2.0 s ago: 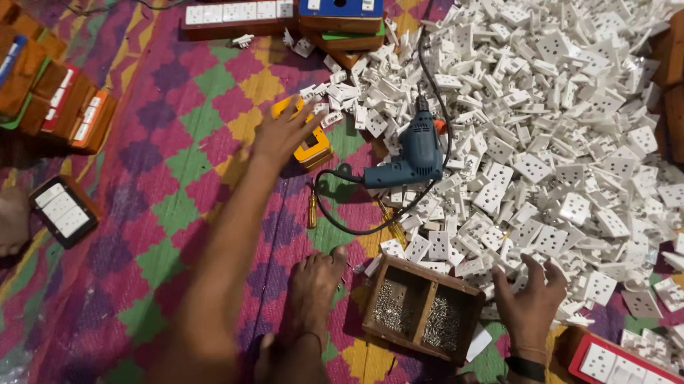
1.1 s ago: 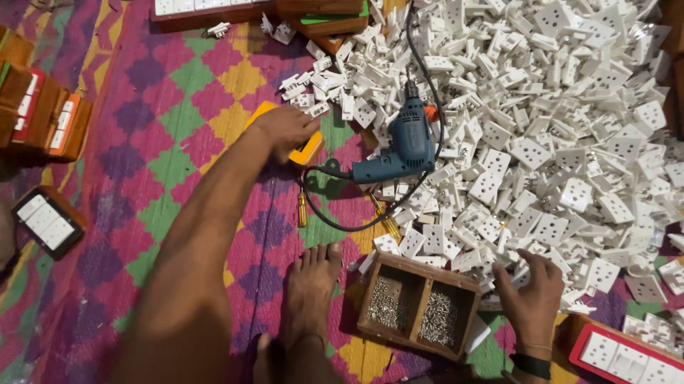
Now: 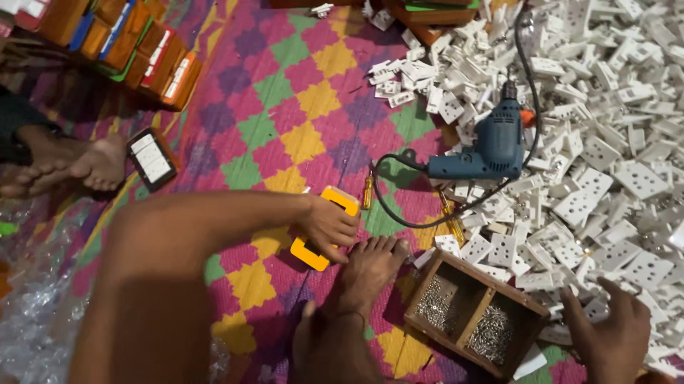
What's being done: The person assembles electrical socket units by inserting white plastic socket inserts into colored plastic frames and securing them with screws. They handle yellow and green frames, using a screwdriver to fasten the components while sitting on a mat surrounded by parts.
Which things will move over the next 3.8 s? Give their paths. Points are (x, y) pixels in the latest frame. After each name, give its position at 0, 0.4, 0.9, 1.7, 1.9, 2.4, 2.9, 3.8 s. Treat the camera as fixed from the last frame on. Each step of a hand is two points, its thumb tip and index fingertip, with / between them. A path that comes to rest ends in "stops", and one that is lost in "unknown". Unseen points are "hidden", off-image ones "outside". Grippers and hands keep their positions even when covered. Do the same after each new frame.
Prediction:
yellow plastic frame: (325, 227) (360, 212) (369, 231) (370, 221) (383, 227) (428, 269) (427, 266) (431, 261)
small light wooden box: (327, 235) hidden hidden (369, 226) stops
green plastic frame: (357, 241) (379, 230) (384, 227) (393, 221) stops
white socket insert: hidden hidden hidden hidden hidden hidden (587, 221) (405, 271)
left hand: (319, 247)/(351, 263) (359, 242)/(359, 203) (386, 253)/(367, 204) (368, 251)/(350, 197) (375, 252)/(362, 200) (388, 235)/(421, 236) (394, 239)/(424, 238) (406, 249)/(430, 246)
right hand: (559, 290)/(600, 285) (564, 296)/(596, 286) (560, 280)/(593, 272) (560, 279)/(596, 275) (513, 280)/(529, 263) (501, 263)/(495, 258) (565, 218)/(593, 209) (491, 335)/(500, 335)

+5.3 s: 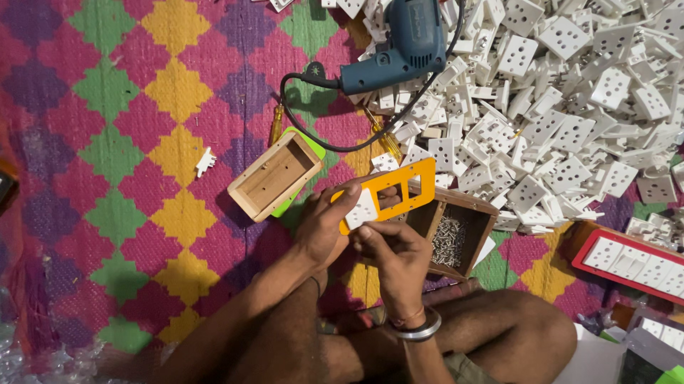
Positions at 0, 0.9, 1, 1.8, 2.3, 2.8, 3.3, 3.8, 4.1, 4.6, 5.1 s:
yellow plastic frame: (385, 196) (362, 192) (367, 196) (400, 208) (395, 205) (393, 211) (408, 199) (378, 180) (381, 187) (384, 181) (377, 180)
white socket insert: (360, 209) (343, 205) (346, 206) (366, 219) (370, 216) (366, 218) (382, 209) (354, 198) (359, 201) (362, 198) (354, 197)
left hand: (354, 186)/(386, 179) (332, 180)/(358, 175) (332, 184)/(361, 176) (369, 218)/(387, 197) (367, 215)/(387, 195) (369, 203)/(380, 181) (362, 221)/(378, 202) (340, 206)/(352, 191) (346, 206)/(354, 188) (348, 206)/(354, 185) (342, 205)/(351, 192)
right hand: (367, 231)/(365, 226) (443, 238)/(444, 230) (447, 237)/(449, 225) (380, 223)/(376, 220) (378, 228)/(381, 224) (431, 215)/(445, 194) (464, 205)/(441, 199) (383, 233)/(380, 226) (385, 227)/(388, 220) (375, 218)/(373, 215) (364, 213)/(373, 208)

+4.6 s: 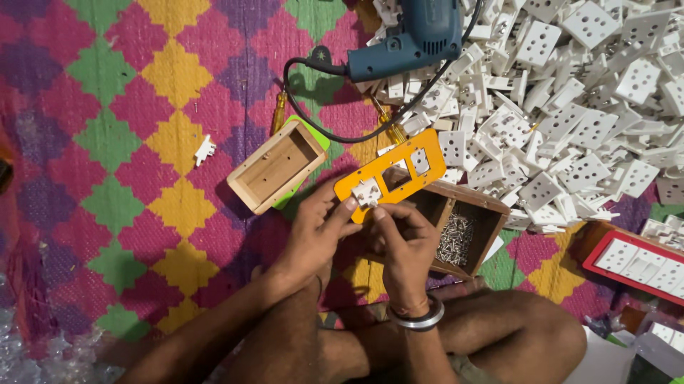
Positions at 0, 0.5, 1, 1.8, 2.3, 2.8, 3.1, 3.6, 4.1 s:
yellow plastic frame: (390, 176) (383, 174) (375, 158) (373, 177) (412, 191) (416, 192) (409, 196) (418, 195) (391, 206)
white socket insert: (367, 193) (359, 192) (352, 178) (353, 190) (380, 210) (383, 209) (383, 213) (389, 212) (366, 221)
left hand: (353, 201)/(359, 179) (346, 200)/(356, 186) (337, 184)/(350, 175) (343, 198)/(351, 183) (371, 215)/(384, 185) (370, 216)/(385, 187) (368, 219)/(386, 191) (376, 217)/(394, 190) (375, 249)/(370, 169)
right hand: (380, 213)/(378, 210) (369, 209)/(378, 204) (353, 236)/(363, 209) (394, 219)/(399, 212) (394, 212)/(393, 201) (393, 211)/(399, 206) (402, 204)/(408, 206) (404, 205)/(420, 209) (406, 213)/(412, 199)

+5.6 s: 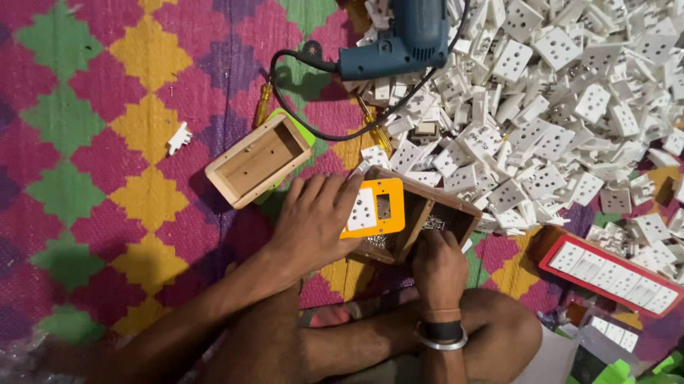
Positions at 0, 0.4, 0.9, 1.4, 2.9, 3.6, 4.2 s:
yellow plastic frame: (358, 209) (358, 209) (350, 209) (343, 201) (357, 199) (347, 203) (360, 218)
white socket insert: (361, 209) (363, 210) (357, 209) (342, 201) (358, 203) (345, 202) (360, 219)
left hand: (356, 240)/(356, 172) (356, 239)/(357, 174) (349, 239)/(350, 171) (350, 228)/(334, 166) (336, 221)/(351, 162) (346, 227)/(341, 171) (347, 247)/(361, 180)
right hand: (426, 240)/(425, 240) (397, 245)/(399, 244) (396, 231)/(401, 224) (430, 236)/(428, 233) (354, 230)/(361, 222) (420, 232)/(427, 226) (408, 231)/(411, 221)

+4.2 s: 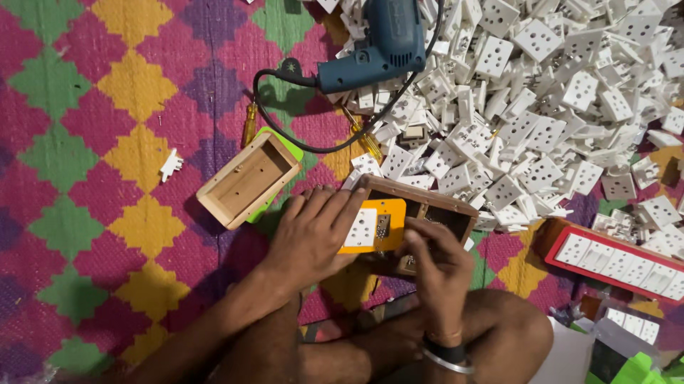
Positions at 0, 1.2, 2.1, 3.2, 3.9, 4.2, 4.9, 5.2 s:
yellow plastic frame: (361, 226) (371, 237) (357, 210) (348, 209) (348, 211) (340, 204) (348, 205) (354, 213)
white socket insert: hidden hidden (332, 229) (324, 232) (323, 234) (316, 228) (326, 229) (330, 236)
white socket insert: (361, 227) (365, 243) (356, 212) (350, 211) (350, 211) (341, 204) (350, 206) (356, 214)
left hand: (351, 256)/(358, 189) (352, 261)/(364, 208) (340, 231)/(352, 205) (308, 208)/(330, 195) (302, 205)/(327, 194) (292, 202)/(330, 200) (313, 205)/(334, 193) (329, 217)/(346, 203)
right hand: (410, 235)/(413, 225) (371, 225)/(407, 200) (411, 216)/(402, 212) (365, 227)/(363, 222) (362, 228)/(371, 221) (331, 252)/(367, 209) (371, 241)/(367, 233) (377, 236)/(382, 230)

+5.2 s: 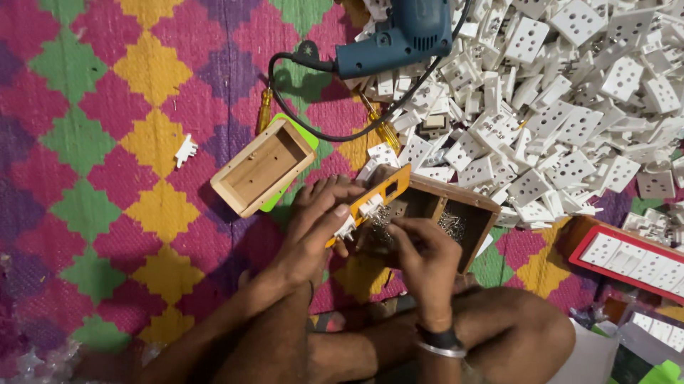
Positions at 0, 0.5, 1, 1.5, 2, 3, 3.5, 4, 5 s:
yellow plastic frame: (369, 205) (384, 211) (388, 209) (379, 214) (338, 209) (354, 213) (353, 214) (352, 212) (364, 213)
white socket insert: (344, 227) (353, 239) (352, 232) (351, 225) hidden hidden hidden hidden hidden
white socket insert: (371, 206) (376, 218) (385, 213) (379, 209) (334, 212) (354, 214) (354, 214) (353, 212) (361, 215)
white rocker switch: hidden hidden hidden hidden (407, 116) (378, 207) (378, 208) (374, 205) (385, 207)
left hand: (343, 208)/(361, 194) (362, 228)/(374, 205) (368, 227)/(378, 207) (368, 258)/(383, 220) (343, 236)/(326, 178) (352, 236)/(347, 173) (357, 234)/(350, 175) (342, 230)/(346, 172) (354, 234)/(354, 176)
right hand: (392, 228)/(397, 223) (387, 226)/(390, 215) (398, 216)/(407, 210) (432, 213)/(411, 212) (409, 118)/(425, 109) (441, 243)/(449, 233) (455, 240)/(455, 228) (432, 236)/(429, 224) (393, 226)/(397, 211)

